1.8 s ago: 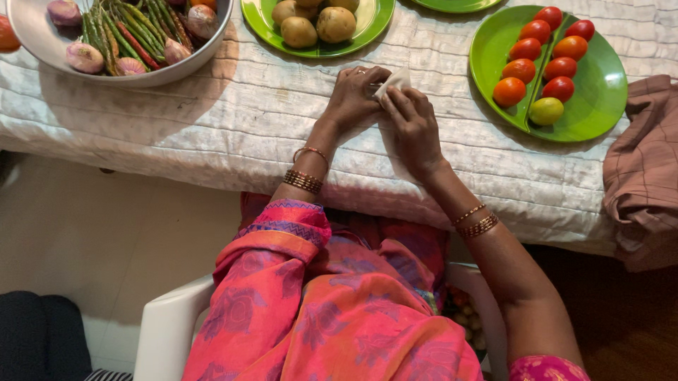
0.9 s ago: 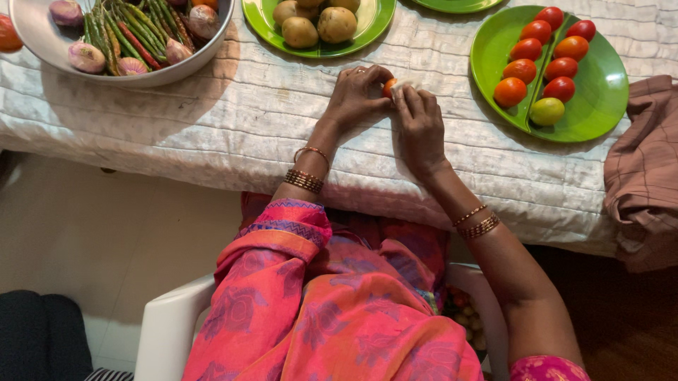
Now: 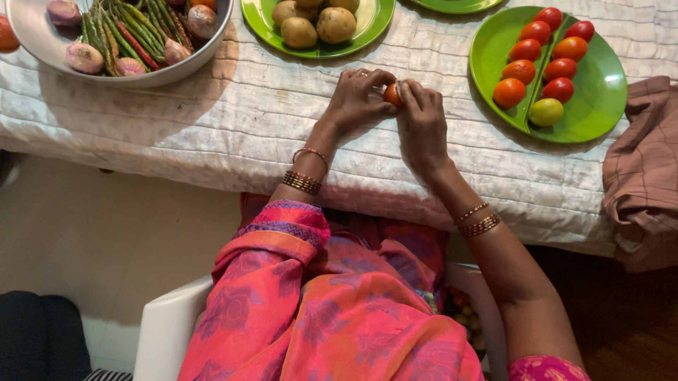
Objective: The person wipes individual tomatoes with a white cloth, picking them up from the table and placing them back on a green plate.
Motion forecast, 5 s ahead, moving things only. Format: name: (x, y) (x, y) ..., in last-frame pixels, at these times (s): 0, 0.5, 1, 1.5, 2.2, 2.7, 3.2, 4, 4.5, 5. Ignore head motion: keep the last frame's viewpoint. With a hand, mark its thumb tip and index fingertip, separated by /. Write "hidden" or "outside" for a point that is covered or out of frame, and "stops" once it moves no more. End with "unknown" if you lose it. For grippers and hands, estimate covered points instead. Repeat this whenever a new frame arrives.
red tomato: (393, 94) (389, 85) (391, 89) (393, 93) (390, 95) (383, 70) (391, 77) hidden hidden hidden
small white cloth: (402, 90) (397, 89) (398, 86) (402, 89) (399, 91) (396, 99) (416, 90) (412, 84) (403, 87) (398, 88)
left hand: (398, 113)/(393, 86) (397, 105)/(390, 84) (399, 109)/(396, 86) (399, 113)/(392, 88) (393, 108)/(397, 81) (383, 87)/(383, 52) (390, 87)/(394, 59) (403, 114)/(403, 92) (398, 111)/(396, 82) (395, 108)/(397, 79)
right hand: (399, 107)/(403, 83) (394, 115)/(393, 91) (395, 110)/(397, 85) (400, 108)/(405, 84) (393, 113)/(400, 84) (392, 112)/(398, 84) (421, 103)/(419, 77) (402, 115)/(405, 87) (394, 119)/(399, 94) (390, 117)/(395, 95)

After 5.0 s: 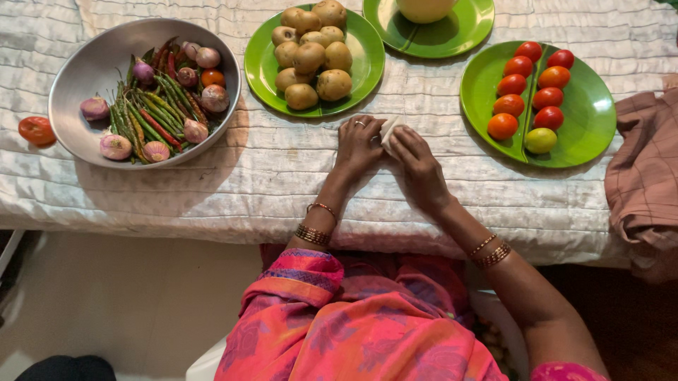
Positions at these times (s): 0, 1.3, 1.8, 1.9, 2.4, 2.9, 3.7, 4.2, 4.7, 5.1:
small white cloth: (390, 132) (404, 139) (393, 136) (382, 145) (404, 139) (399, 137) (403, 139) (385, 142) (401, 140) (394, 136)
right hand: (387, 159)/(388, 139) (396, 154)/(399, 130) (389, 158)/(390, 144) (388, 166)/(383, 152) (396, 155)/(401, 132) (394, 159)/(398, 139) (397, 154)/(402, 130) (388, 163)/(386, 147) (394, 156)/(399, 132) (390, 160)/(395, 140)

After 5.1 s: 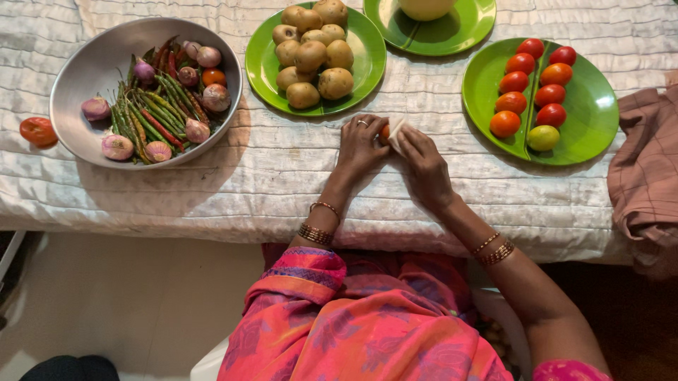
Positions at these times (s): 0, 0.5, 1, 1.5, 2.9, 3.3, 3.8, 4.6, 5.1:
red tomato: (385, 134) (386, 133) (389, 132) (397, 128) hidden (376, 120) (390, 137) (447, 120) (590, 89)
small white cloth: (396, 132) (389, 135) (403, 137) (385, 139) (388, 138) (397, 138) (403, 142) (414, 148) (414, 148)
left hand: (396, 148)/(390, 119) (396, 149)/(392, 120) (400, 148)/(387, 119) (391, 144)/(387, 120) (396, 150)/(390, 119) (393, 130)/(377, 107) (396, 146)/(394, 128) (397, 136)/(395, 126) (396, 137)/(396, 126)
right hand: (392, 157)/(397, 136) (391, 157)/(391, 137) (398, 152)/(403, 128) (394, 163)/(386, 146) (390, 160)/(388, 140) (396, 153)/(396, 133) (392, 156)/(394, 129) (434, 124)/(444, 102) (565, 93)/(604, 74)

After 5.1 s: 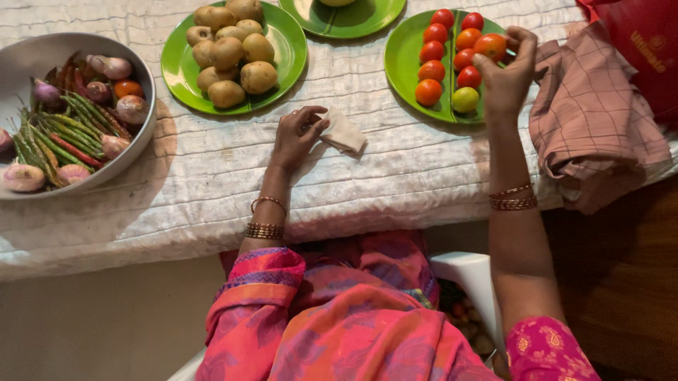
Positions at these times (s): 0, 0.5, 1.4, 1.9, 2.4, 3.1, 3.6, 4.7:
red tomato: (489, 48) (497, 21) (472, 5) (464, 10) (450, 9) stops
small white cloth: (343, 132) (343, 132) (343, 132) (343, 132) (343, 132) (312, 130) (334, 120) (326, 138)
left hand: (327, 123)/(325, 113) (331, 121)/(328, 112) (329, 125)/(327, 116) (328, 125)/(326, 115) (325, 123)/(325, 116) (302, 110)/(301, 96) (305, 137)/(298, 117) (123, 83)/(93, 76)
right hand: (475, 57)/(505, 34) (491, 41)/(507, 14) (468, 17)/outside (464, 17)/outside outside (314, 143)/(314, 113) (334, 130)/(336, 105) (322, 152)/(323, 126)

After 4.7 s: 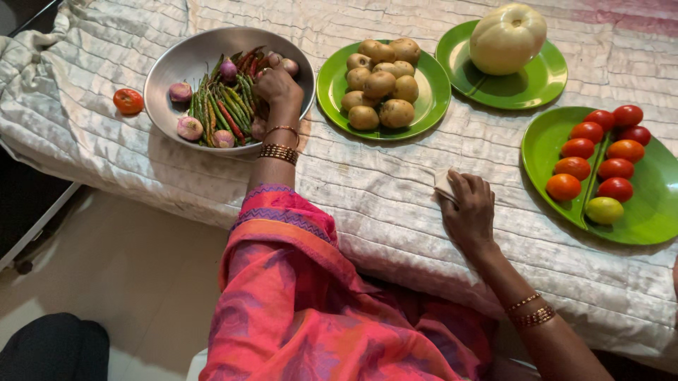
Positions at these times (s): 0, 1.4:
small white cloth: (445, 184) (464, 188)
left hand: (294, 82)/(276, 71) (450, 200)/(442, 171)
right hand: (438, 195)/(451, 172) (474, 198)/(474, 168)

